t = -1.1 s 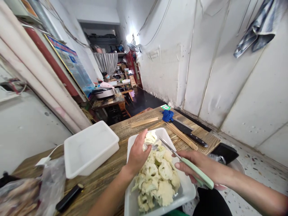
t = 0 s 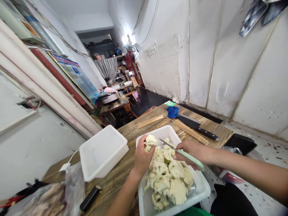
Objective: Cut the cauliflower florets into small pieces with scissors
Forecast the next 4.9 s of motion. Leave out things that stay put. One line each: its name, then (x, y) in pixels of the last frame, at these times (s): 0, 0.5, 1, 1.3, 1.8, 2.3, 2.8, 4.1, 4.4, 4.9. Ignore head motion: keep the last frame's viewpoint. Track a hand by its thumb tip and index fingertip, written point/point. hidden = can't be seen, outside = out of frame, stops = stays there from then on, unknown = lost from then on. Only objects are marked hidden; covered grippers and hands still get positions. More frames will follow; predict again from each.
green-handled scissors: (179, 151) (177, 162) (179, 158) (178, 160) (180, 154) (165, 139) (162, 138) (168, 136) (164, 137) (153, 137)
cauliflower floret: (151, 142) (147, 140) (153, 140) (154, 140) (149, 140) (158, 144) (156, 144) (152, 140) (152, 143) (152, 141)
left hand: (153, 145)/(147, 136) (151, 144)/(141, 138) (155, 149)/(152, 136) (152, 143)/(153, 136) (145, 134)/(148, 137) (156, 137)/(159, 139) (152, 138)/(156, 141) (152, 142)/(150, 135) (151, 144)/(151, 138) (155, 145)/(155, 139)
right hand: (172, 161)/(181, 161) (168, 166)/(180, 173) (170, 163)/(180, 168) (168, 166)/(181, 170) (170, 158)/(178, 163) (162, 146)/(162, 143) (159, 143)/(159, 143) (164, 140)/(165, 143) (159, 138)/(164, 140) (156, 142)/(152, 139)

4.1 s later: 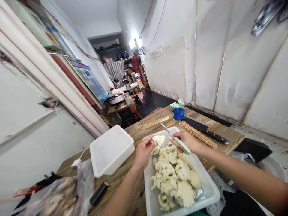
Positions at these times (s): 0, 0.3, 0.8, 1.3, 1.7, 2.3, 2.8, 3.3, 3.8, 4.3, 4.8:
green-handled scissors: (175, 137) (170, 138) (159, 138) (167, 135) (170, 136) (180, 143) (182, 147) (182, 147) (182, 150) (184, 151) (192, 146)
cauliflower floret: (158, 141) (158, 144) (158, 141) (159, 141) (154, 142) (156, 136) (159, 134) (160, 134) (161, 134) (154, 131) hidden
left hand: (158, 143)/(156, 135) (157, 144)/(157, 138) (161, 146)/(161, 140) (159, 143)/(159, 137) (157, 144)/(155, 137) (158, 139)/(156, 131) (161, 138)/(159, 129) (161, 137)/(160, 129) (161, 136)/(161, 130) (156, 133)/(155, 127) (160, 147)/(160, 145)
right hand: (171, 142)/(172, 144) (165, 139)/(170, 141) (162, 143)/(158, 140) (166, 141)/(163, 133) (170, 141)/(169, 136) (174, 145)/(178, 150) (174, 152)/(184, 156) (176, 154)/(189, 156) (173, 155)/(185, 161) (174, 155)/(184, 157) (188, 144)/(189, 152)

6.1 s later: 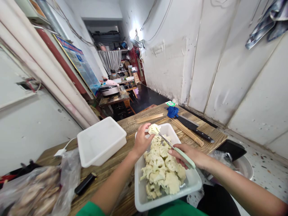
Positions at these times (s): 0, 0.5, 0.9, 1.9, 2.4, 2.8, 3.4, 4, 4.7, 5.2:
green-handled scissors: (175, 149) (175, 147) (171, 147) (172, 147) (171, 148) (173, 147) (167, 131) (165, 132) (175, 128) (179, 134)
cauliflower floret: (154, 129) (146, 128) (148, 129) (148, 128) (152, 131) (146, 130) (158, 138) (155, 136) (149, 138) (152, 137)
left hand: (154, 134)/(151, 125) (149, 132)/(144, 126) (150, 133)/(146, 123) (149, 133)/(145, 123) (151, 135)/(149, 125) (148, 135)/(147, 126) (159, 142)/(157, 135) (156, 141)/(157, 133) (148, 137)/(151, 135) (151, 135)/(151, 135)
right hand: (166, 153)/(175, 157) (166, 152)/(175, 155) (166, 154)/(174, 153) (166, 152)/(175, 154) (164, 152)/(175, 155) (169, 151)/(175, 151) (161, 137)/(163, 131) (157, 134)/(161, 134) (169, 128)/(172, 129) (174, 133)/(175, 137)

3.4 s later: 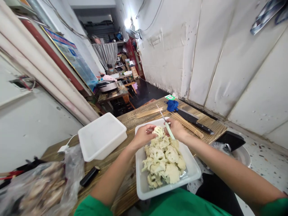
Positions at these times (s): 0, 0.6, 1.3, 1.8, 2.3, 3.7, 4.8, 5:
green-handled scissors: (166, 124) (164, 126) (175, 121) (179, 127) (174, 144) (174, 130) (169, 120) (173, 123)
cauliflower floret: (158, 131) (155, 130) (149, 132) (152, 131) (152, 123) (158, 130) hidden hidden
left hand: (158, 136)/(157, 128) (155, 135)/(156, 127) (148, 131)/(150, 129) (151, 129)/(151, 129) (152, 126)/(150, 119) (158, 130)/(158, 125) (149, 133)/(151, 129) (162, 146)/(166, 140)
right hand: (161, 130)/(163, 125) (156, 128)/(161, 127) (169, 122)/(171, 123) (173, 126)/(174, 131) (165, 147)/(172, 153) (164, 130)/(170, 134) (159, 122)/(165, 123) (163, 121)/(168, 125)

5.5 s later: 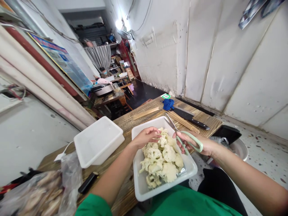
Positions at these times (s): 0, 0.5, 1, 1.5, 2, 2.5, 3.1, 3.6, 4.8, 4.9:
green-handled scissors: (180, 134) (181, 141) (183, 153) (176, 145) (175, 144) (175, 143) (162, 124) (157, 121) (174, 120) (177, 122)
left hand: (159, 133)/(160, 134) (161, 148)/(166, 140) (159, 133)/(153, 127) (158, 132)/(156, 123) (157, 132)/(157, 125) (155, 132)/(157, 127) (155, 131)/(157, 129) (153, 131)/(153, 125) (164, 140)/(163, 141) (166, 140)/(167, 140)
right hand: (176, 133)/(176, 140) (177, 137)/(176, 146) (180, 150)/(179, 158) (168, 150)/(180, 154) (167, 150)/(180, 154) (167, 148)/(176, 151) (161, 130)/(159, 124) (157, 128)/(153, 121) (167, 125)/(170, 121) (170, 128)/(173, 124)

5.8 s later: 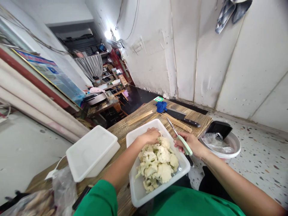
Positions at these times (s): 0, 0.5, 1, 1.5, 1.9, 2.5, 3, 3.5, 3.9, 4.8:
green-handled scissors: (179, 136) (178, 139) (175, 146) (168, 147) (165, 146) (166, 136) (158, 126) (160, 135) (164, 139) (160, 143)
cauliflower floret: hidden (156, 137) (149, 130) (147, 128) (146, 129) (140, 130) (142, 134) (137, 131) (139, 130) (140, 131)
left hand: (158, 142)/(160, 139) (151, 140)/(154, 136) (143, 127)/(144, 126) (143, 128)/(143, 128) (144, 131)/(144, 127) (136, 132)/(138, 129) (139, 135)/(141, 133) (135, 132)/(135, 130) (136, 130)/(137, 130) (139, 130)/(140, 132)
right hand: (173, 143)/(174, 139) (172, 145)/(173, 142) (170, 148)/(176, 157) (162, 147)/(164, 155) (155, 152)/(163, 155) (157, 134)/(161, 141) (152, 131)/(155, 127) (153, 140)/(157, 140) (162, 144)/(166, 140) (156, 145)/(163, 146)

